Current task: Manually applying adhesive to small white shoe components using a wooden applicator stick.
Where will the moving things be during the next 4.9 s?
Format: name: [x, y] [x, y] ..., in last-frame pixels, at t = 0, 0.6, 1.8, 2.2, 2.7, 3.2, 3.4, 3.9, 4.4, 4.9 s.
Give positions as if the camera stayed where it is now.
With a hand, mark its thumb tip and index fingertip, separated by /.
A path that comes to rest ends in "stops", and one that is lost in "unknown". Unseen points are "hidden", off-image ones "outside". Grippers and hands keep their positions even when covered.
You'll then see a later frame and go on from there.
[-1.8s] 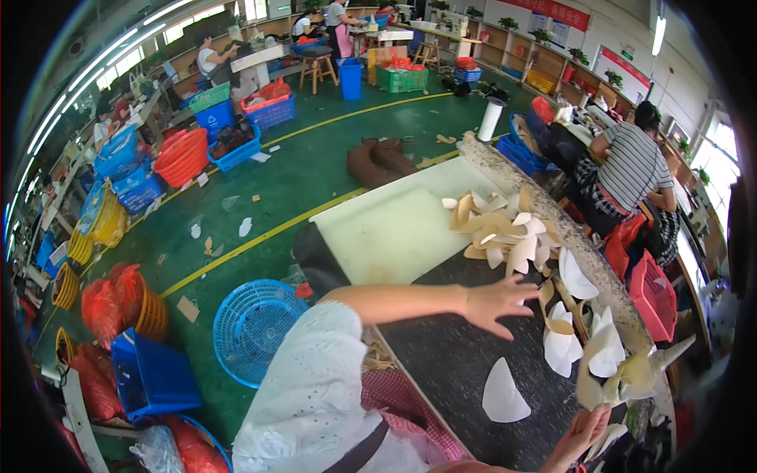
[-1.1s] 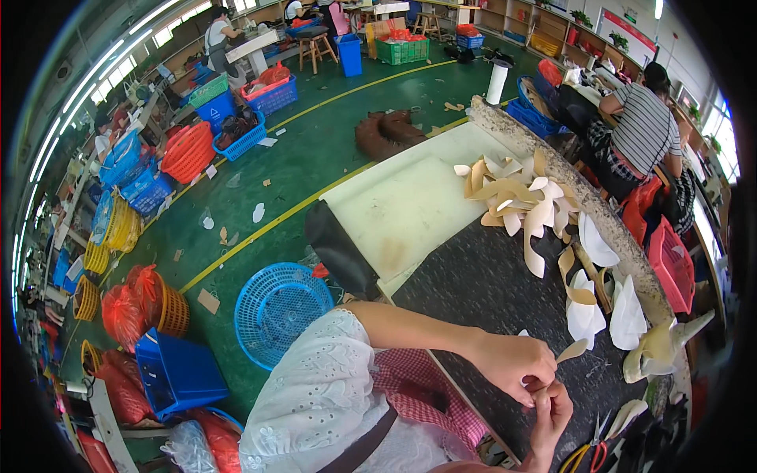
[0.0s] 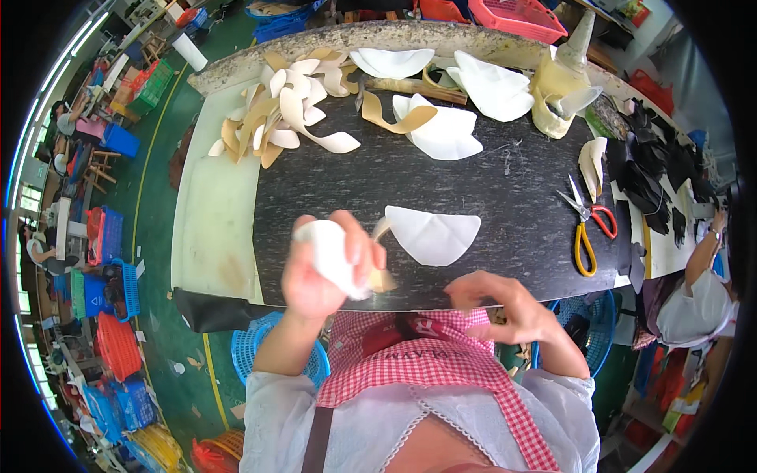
white half-moon fabric piece: [433, 235] [433, 235] [441, 237] [431, 271] hidden hidden hidden hidden hidden hidden
white half-moon fabric piece: hidden hidden hidden hidden [457, 231] [476, 229] stops
curved adhesive strip with tan backing: [341, 260] [370, 267] [415, 237] hidden hidden hidden hidden hidden hidden hidden
curved adhesive strip with tan backing: [313, 134] [313, 134] [313, 134] [313, 134] [369, 177] [445, 219] [447, 223] [423, 253] [405, 304] [469, 231]
left hand: [295, 242]/[323, 234] [300, 335]/[357, 261] [420, 251]/[434, 217] [381, 220]/[390, 201] [382, 198]/[390, 172] [442, 298]/[427, 271] [432, 292]/[429, 270] [368, 216]/[388, 212] [430, 354]/[436, 305] [443, 247]/[446, 224]
right hand: [465, 328]/[459, 293] [463, 339]/[459, 313] [481, 232]/[501, 217] [455, 316]/[441, 290] [450, 248]/[441, 219] [435, 281]/[439, 284] [434, 281]/[439, 285] [492, 229]/[495, 248] [441, 339]/[456, 313] [492, 238]/[493, 233]

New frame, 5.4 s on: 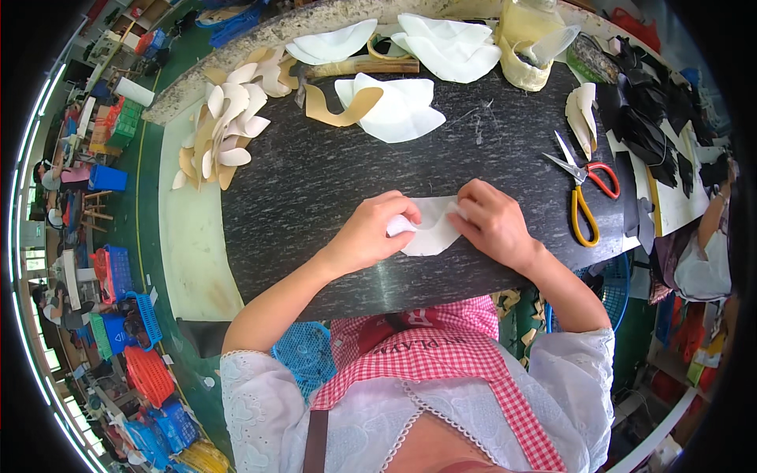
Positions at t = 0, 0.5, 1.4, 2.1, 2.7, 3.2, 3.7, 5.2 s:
white half-moon fabric piece: hidden hidden [389, 101] [396, 209] [396, 209] [396, 209] [396, 209] [403, 207]
curved adhesive strip with tan backing: [342, 117] [342, 117] [273, 136] [406, 261] [387, 266] [324, 295] [387, 315] hidden
left hand: [412, 237]/[415, 222] [390, 221]/[399, 191] [276, 134]/[281, 116] [421, 304]/[403, 287] [373, 265]/[386, 260] [255, 274]/[265, 266] [390, 299]/[394, 290] [337, 184]/[344, 156]
right hand: [449, 219]/[465, 214] [428, 301]/[420, 238] [412, 142]/[400, 123] [404, 287]/[417, 292] [413, 255]/[422, 264] [441, 291]/[450, 286] [420, 328]/[426, 316] [425, 298]/[412, 227]

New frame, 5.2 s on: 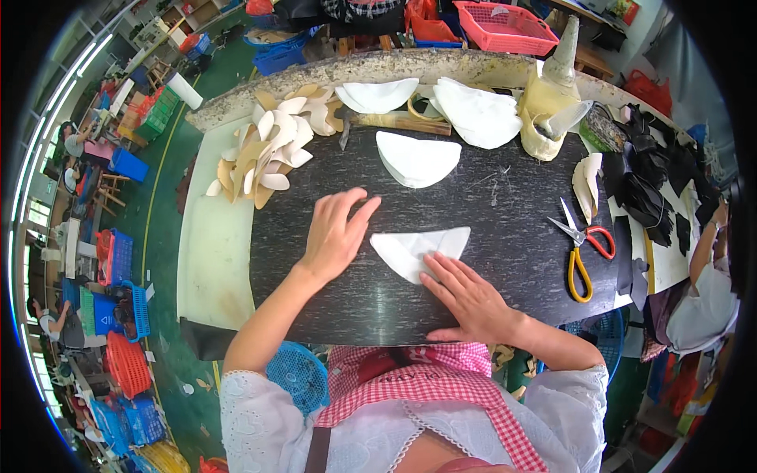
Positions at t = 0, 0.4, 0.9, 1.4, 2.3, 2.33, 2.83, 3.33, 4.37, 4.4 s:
white half-moon fabric piece: [420, 253] [533, 260] [560, 261] [565, 225] hidden hidden hidden hidden hidden hidden
curved adhesive strip with tan backing: hidden hidden hidden hidden [414, 355] [415, 354] [390, 305] [417, 281] [390, 321] [403, 331]
left hand: [364, 224]/[376, 201] [356, 232]/[359, 218] [326, 164]/[341, 152] [279, 114]/[282, 106] [292, 182]/[273, 158] [293, 183]/[274, 157] [386, 328]/[398, 319] [394, 335]/[372, 299] [377, 369]/[394, 326] [412, 402]/[422, 339]
right hand: [429, 337]/[425, 272] [536, 280]/[532, 272] [508, 255]/[503, 243] [555, 246]/[567, 224] [410, 349]/[397, 311] [414, 348]/[404, 313] [452, 339]/[450, 324] [441, 341]/[451, 344] [439, 374]/[453, 351] [427, 370]/[444, 347]

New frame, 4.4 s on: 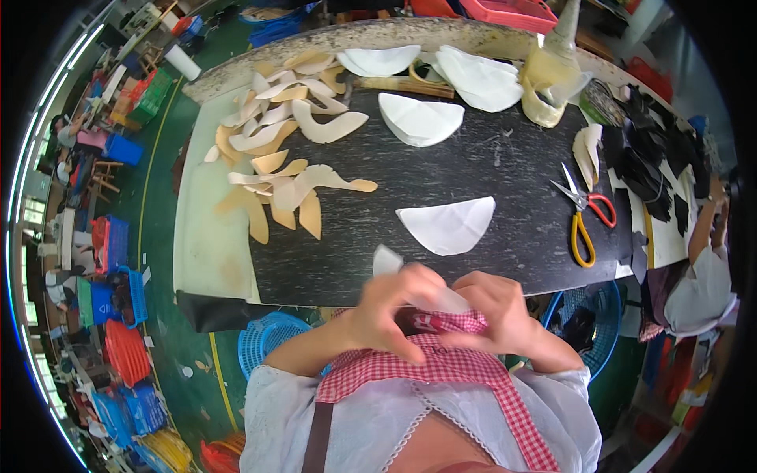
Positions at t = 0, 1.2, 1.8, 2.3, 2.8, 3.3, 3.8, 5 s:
white half-moon fabric piece: [447, 226] [463, 225] [455, 285] hidden hidden hidden hidden hidden
white half-moon fabric piece: hidden hidden hidden [426, 118] [428, 117] [425, 116] [453, 212] [455, 216]
curved adhesive strip with tan backing: [416, 286] [455, 228] hidden hidden hidden hidden hidden hidden
curved adhesive strip with tan backing: [319, 176] [319, 176] [336, 181] [305, 191] [386, 180] [407, 162] [385, 152] [440, 248]
left hand: [427, 362]/[437, 294] [438, 237]/[439, 216] [364, 195]/[369, 171] [297, 181]/[293, 170] [401, 142]/[406, 142] [414, 134]/[418, 122] [374, 109]/[386, 107] [372, 228]/[402, 216]
right hand: [439, 330]/[456, 305] [490, 217]/[507, 207] [486, 301]/[467, 290] [434, 146]/[429, 135] [435, 135]/[435, 133] [434, 123]/[432, 119] [460, 249]/[463, 226] [487, 230]/[497, 254]

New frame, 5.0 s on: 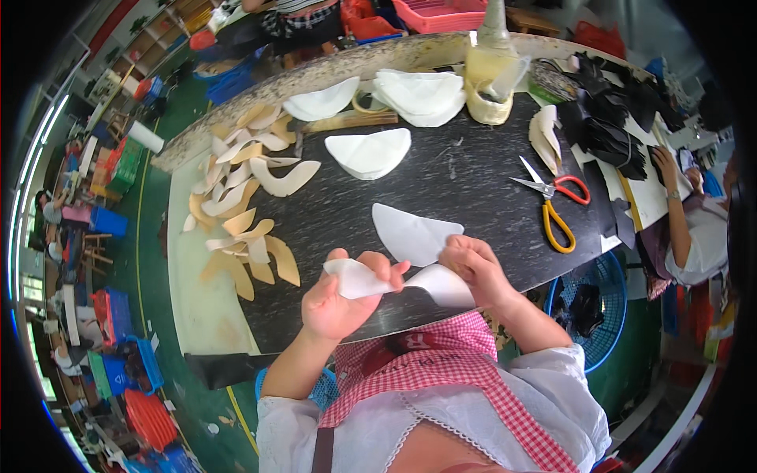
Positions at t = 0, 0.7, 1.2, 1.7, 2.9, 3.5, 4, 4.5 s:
white half-moon fabric piece: [414, 234] [414, 234] [414, 234] [414, 234] [425, 292] hidden hidden hidden
curved adhesive strip with tan backing: [396, 281] [339, 292] [380, 318] [425, 304] hidden hidden hidden hidden
curved adhesive strip with tan backing: [282, 183] [282, 183] [282, 183] [282, 183] [282, 183] [314, 203] [363, 243] [326, 268]
left hand: [329, 278]/[351, 262] [270, 262]/[298, 265] [403, 382]/[398, 326] [402, 309]/[402, 290] [363, 251]/[364, 240] [318, 216]/[323, 194] [354, 256]/[362, 237] [323, 195]/[323, 193]
right hand: [448, 248]/[464, 268] [412, 316]/[409, 257] [424, 358]/[429, 321] [452, 294]/[451, 282] [464, 327]/[444, 310] [424, 271]/[411, 246] [396, 254]/[400, 254] [382, 250]/[384, 244]

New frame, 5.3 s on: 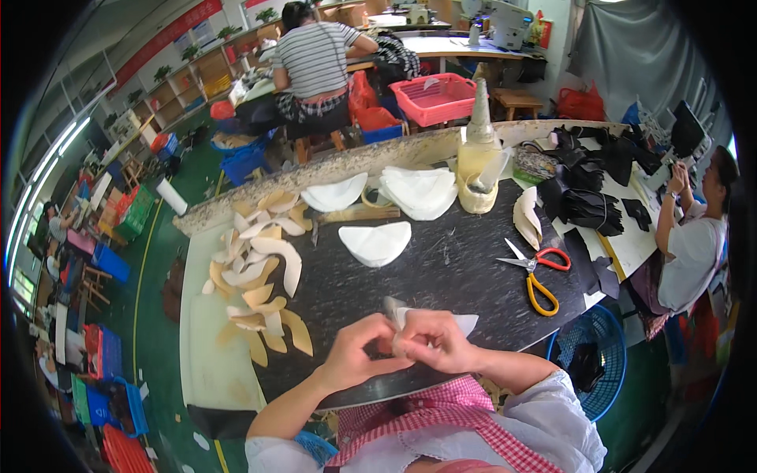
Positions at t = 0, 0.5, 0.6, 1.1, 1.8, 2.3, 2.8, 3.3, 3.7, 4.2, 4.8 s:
white half-moon fabric piece: [455, 324] [455, 324] [455, 324] [455, 324] [455, 324] [455, 324] [446, 311] [437, 323] [437, 185] [422, 184] [422, 184]
white half-moon fabric piece: hidden hidden hidden hidden hidden hidden hidden hidden hidden [378, 244] [390, 258]
curved adhesive strip with tan backing: [394, 325] [389, 358] [375, 366] [372, 372] [410, 392] [438, 340] [443, 340] hidden hidden hidden hidden
curved adhesive strip with tan backing: [286, 254] [286, 254] [286, 254] [286, 254] [286, 254] [286, 254] [286, 254] [286, 254] [286, 254] [286, 236] [381, 253]
left hand: [405, 363]/[390, 344] [333, 336]/[353, 336] [308, 338]/[329, 336] [309, 341]/[345, 336] [414, 415]/[411, 379] [418, 334]/[426, 312] [425, 333]/[433, 312] [379, 274]/[387, 253] [338, 310]/[336, 303] [289, 269]/[287, 244] [371, 269]/[374, 262]
right hand: [398, 344]/[405, 343] [431, 327]/[443, 336] [432, 339]/[450, 343] [407, 358]/[397, 343] [434, 408]/[445, 401] [461, 333]/[466, 326] [467, 332]/[486, 324] [447, 395]/[436, 342] [448, 208]/[441, 190] [400, 265]/[397, 259] [404, 266]/[404, 261]

